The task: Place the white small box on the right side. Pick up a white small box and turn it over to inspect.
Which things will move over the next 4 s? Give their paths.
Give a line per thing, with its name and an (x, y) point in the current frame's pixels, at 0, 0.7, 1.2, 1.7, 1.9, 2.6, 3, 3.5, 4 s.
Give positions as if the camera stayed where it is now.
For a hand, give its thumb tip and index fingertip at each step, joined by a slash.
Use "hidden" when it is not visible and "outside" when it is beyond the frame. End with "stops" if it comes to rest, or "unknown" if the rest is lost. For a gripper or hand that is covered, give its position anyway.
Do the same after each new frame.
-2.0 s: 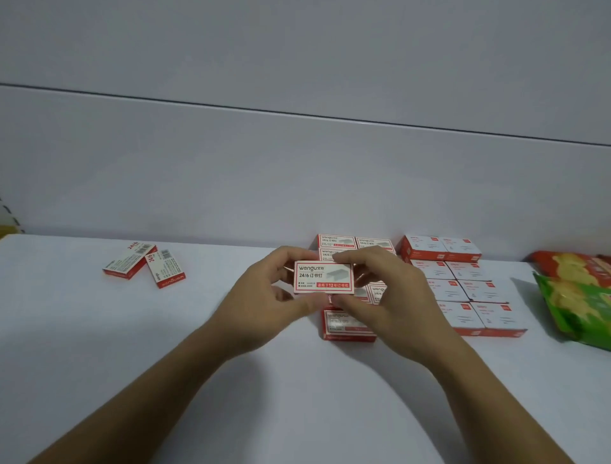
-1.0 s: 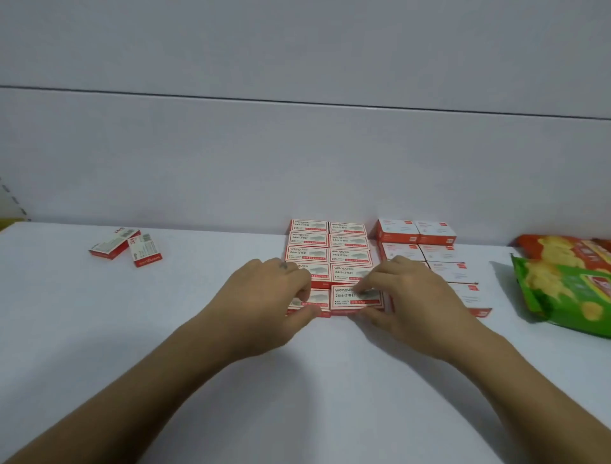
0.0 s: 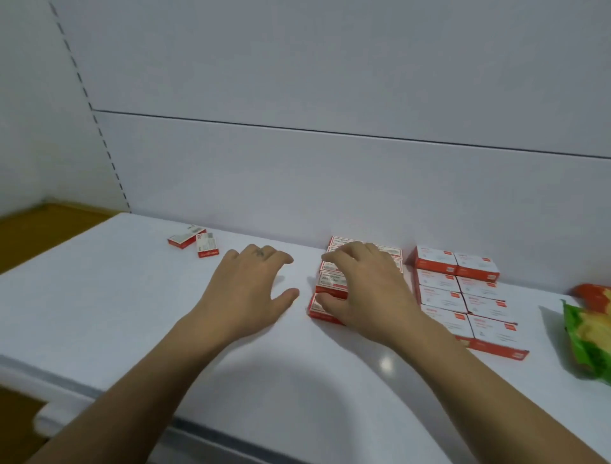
small white and red staple box: (206, 244) (206, 244) (207, 243) (261, 250) (249, 252) (232, 249) (229, 244) stops
left hand: (304, 283)/(297, 249) (159, 253)/(154, 228) (168, 243)/(167, 217) (236, 253)/(241, 214) (230, 272)/(237, 227) (213, 261)/(216, 230) (204, 240)/(212, 229) (205, 228)/(210, 222) (213, 236)/(217, 231)
right hand: (315, 291)/(320, 250) (185, 249)/(203, 228) (202, 248)/(213, 226) (261, 256)/(258, 223) (250, 261)/(245, 225) (228, 260)/(230, 223) (224, 243)/(231, 222) (242, 233)/(238, 226) (221, 253)/(228, 247)

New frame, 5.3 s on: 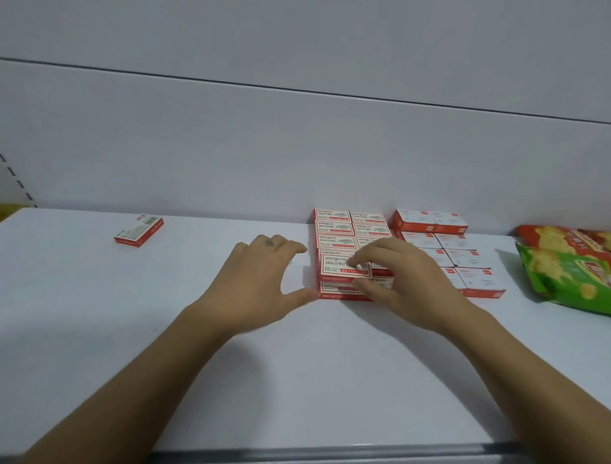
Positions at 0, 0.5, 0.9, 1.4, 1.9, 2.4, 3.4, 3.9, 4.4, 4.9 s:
small white and red staple box: (345, 267) (345, 279) stops
small white and red staple box: (139, 230) (139, 230) (139, 230) (139, 230) (139, 230) (159, 227) (334, 212) (395, 225) (373, 242) (367, 259)
left hand: (320, 285)/(308, 241) (321, 300)/(305, 262) (322, 298)/(301, 264) (220, 254)/(206, 233) (150, 234)/(110, 220) (158, 225)/(146, 220) (327, 215)/(327, 204) (367, 250)/(367, 229) (374, 256)/(368, 219) (390, 292)/(375, 222)
right hand: (354, 282)/(350, 265) (356, 291)/(351, 277) (354, 290)/(346, 277) (239, 259)/(240, 217) (193, 243)/(198, 211) (199, 240)/(203, 208) (347, 220)/(350, 201) (393, 234)/(395, 222) (378, 246)/(368, 237) (375, 255)/(365, 238)

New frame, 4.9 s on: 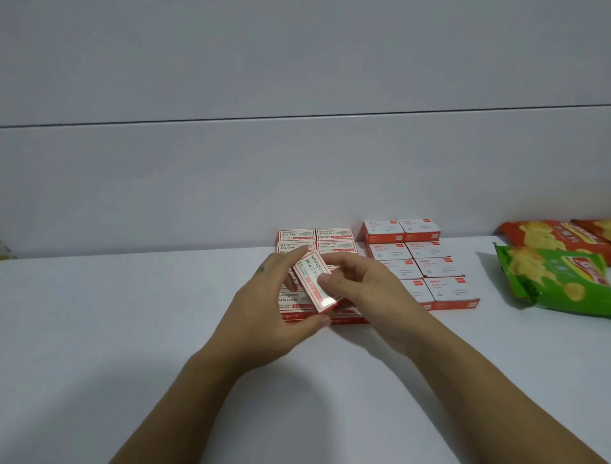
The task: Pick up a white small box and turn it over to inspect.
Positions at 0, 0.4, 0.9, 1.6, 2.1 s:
small white and red staple box: (316, 281) (314, 274) (356, 289) (347, 301) (346, 303)
left hand: (332, 317)/(312, 243) (310, 306)/(296, 250) (296, 290)/(287, 241) (304, 303)/(303, 293) (316, 303)/(309, 298)
right hand: (318, 277)/(309, 260) (297, 298)/(309, 251) (352, 301)/(345, 268) (346, 311)/(335, 290) (338, 315)/(336, 291)

